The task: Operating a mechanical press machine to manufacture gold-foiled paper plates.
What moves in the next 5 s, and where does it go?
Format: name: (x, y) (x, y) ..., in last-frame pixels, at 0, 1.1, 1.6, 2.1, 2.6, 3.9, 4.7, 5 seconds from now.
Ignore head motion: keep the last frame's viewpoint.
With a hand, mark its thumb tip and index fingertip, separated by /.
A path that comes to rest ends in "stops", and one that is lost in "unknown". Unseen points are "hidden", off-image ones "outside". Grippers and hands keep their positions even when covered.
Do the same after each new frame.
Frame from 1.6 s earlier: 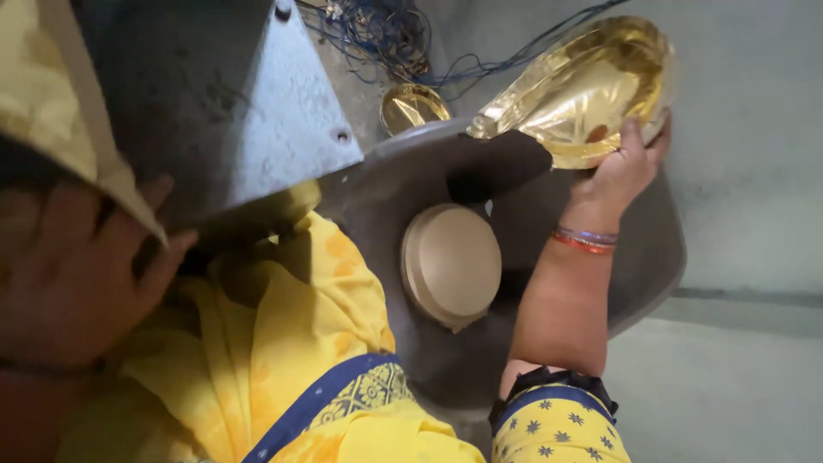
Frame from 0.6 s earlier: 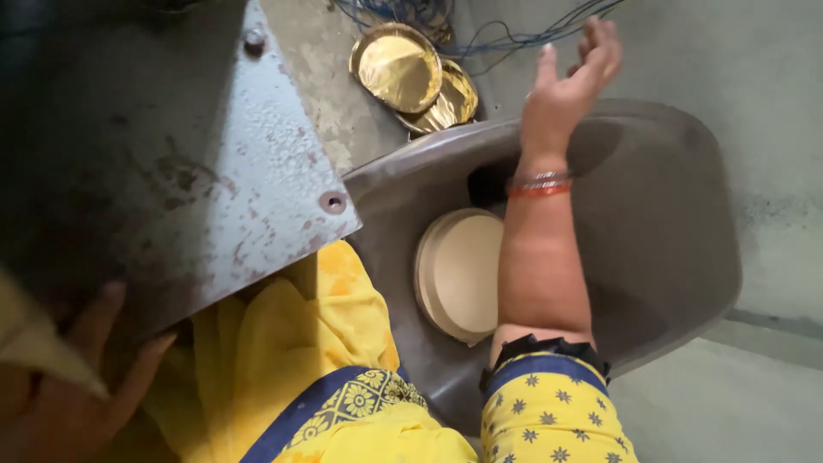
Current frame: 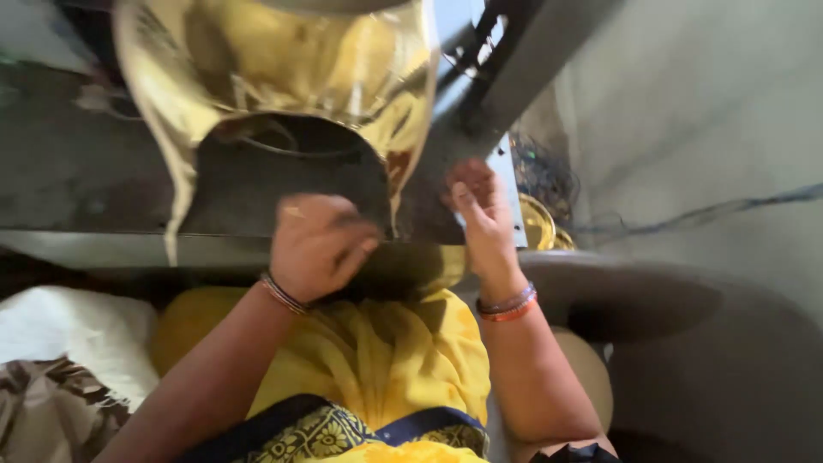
gold foil paper sheet: (283, 77) (336, 63) (284, 63) (290, 72) (332, 83) (79, 433) hidden hidden
left hand: (372, 244)/(366, 227) (234, 80)/(226, 82) (256, 79)/(244, 78) (258, 77)/(246, 71) (255, 93)/(251, 95) (152, 413)/(94, 402) (218, 158)/(183, 108) (213, 116)/(191, 93)
right hand: (461, 187)/(468, 163) (441, 132)/(436, 136) (426, 125)/(422, 129) (424, 126)/(418, 131) (420, 138)/(419, 142) (438, 224)/(448, 208) (423, 238)/(436, 211) (421, 244)/(431, 208)

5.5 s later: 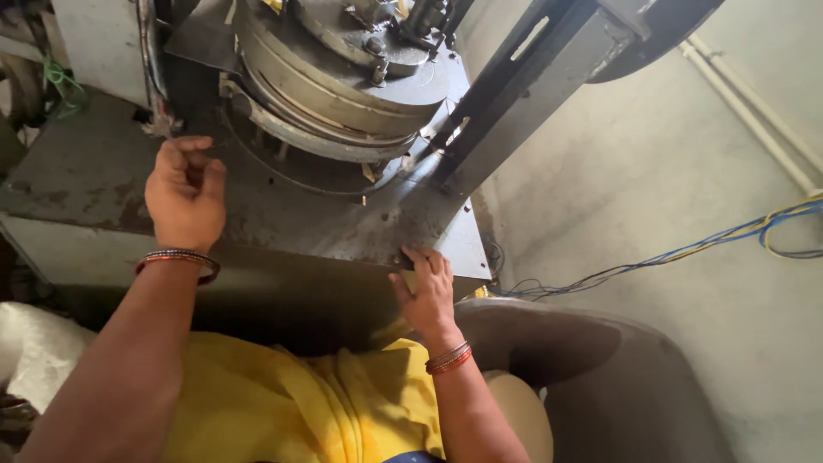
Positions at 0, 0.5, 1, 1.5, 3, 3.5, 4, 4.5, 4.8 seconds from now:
gold foil paper plate: hidden (296, 111) (318, 165) (372, 396) (342, 347) (337, 339) (376, 331) (525, 377) (507, 384)
left hand: (214, 163)/(205, 146) (192, 169)/(185, 154) (192, 183)/(193, 176) (338, 347)/(342, 329) (340, 379)/(339, 375) (349, 393)/(355, 386) (319, 352)/(324, 312) (309, 356)/(310, 330) (309, 348)/(307, 328)
right hand: (396, 276)/(409, 245) (352, 202)/(369, 157) (347, 233)/(344, 221) (440, 409)/(440, 408) (397, 352)/(411, 308) (393, 369)/(397, 369) (410, 372)/(432, 320) (547, 423)/(540, 416) (522, 427)/(519, 424)

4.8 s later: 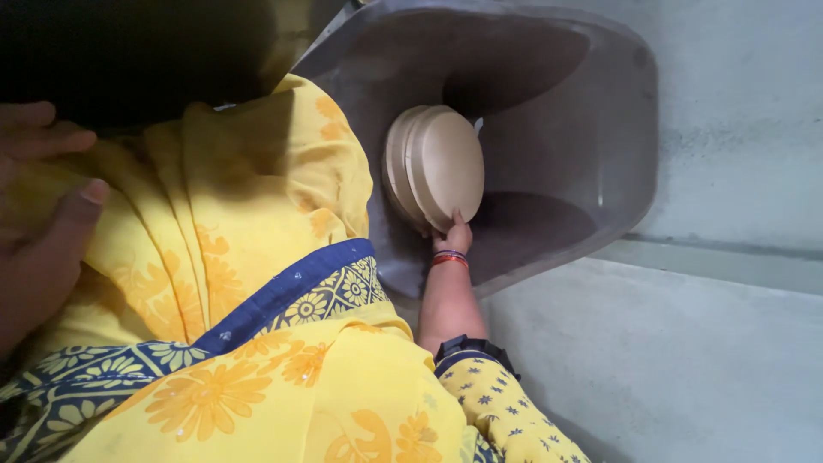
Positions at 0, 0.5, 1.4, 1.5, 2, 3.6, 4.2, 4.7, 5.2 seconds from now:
gold foil paper plate: (445, 167) (442, 169) (467, 215) stops
left hand: (93, 185)/(72, 149) (123, 183)/(102, 152) outside outside outside outside outside outside outside
right hand: (458, 207)/(455, 203) (433, 205)/(458, 200) outside outside outside outside outside outside outside

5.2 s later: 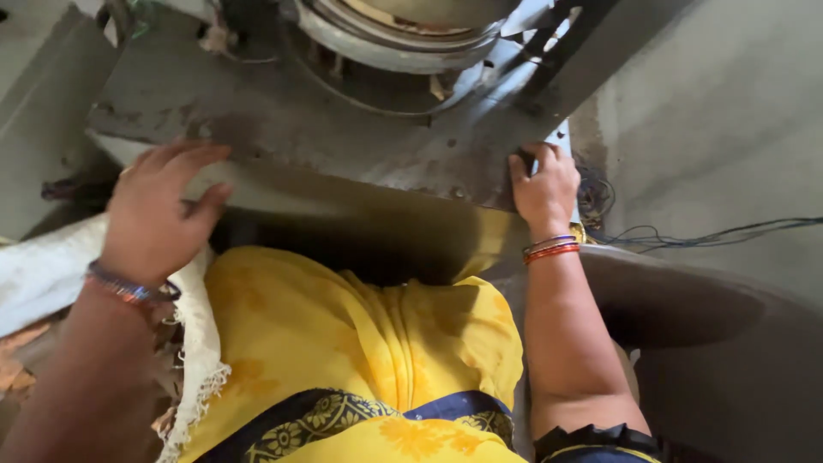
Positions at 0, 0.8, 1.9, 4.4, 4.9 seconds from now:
gold foil paper plate: (411, 13) outside (312, 275) (582, 352) (582, 352)
left hand: (227, 188)/(221, 149) (394, 52)/(414, 30) (364, 320)/(370, 237) unknown
right hand: (515, 158)/(528, 149) (517, 166)/(529, 156) (386, 313)/(380, 298) (588, 323)/(618, 318) (501, 206)/(522, 177)

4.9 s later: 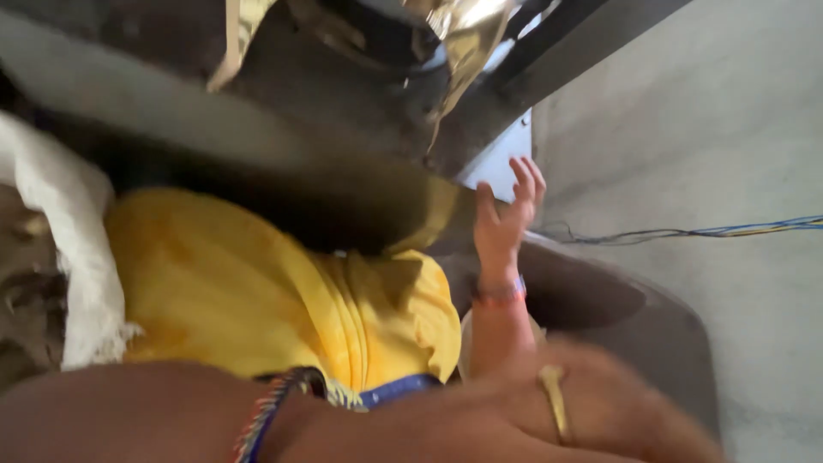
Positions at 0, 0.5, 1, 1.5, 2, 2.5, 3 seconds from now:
gold foil paper sheet: (457, 28) (457, 28) hidden hidden hidden outside outside
right hand: (485, 182)/(513, 156) (476, 164)/(489, 148) (479, 156)/(490, 140) (469, 141)/(477, 124) (465, 149)/(475, 137) (455, 90)/(473, 76) (481, 59)/(470, 66)

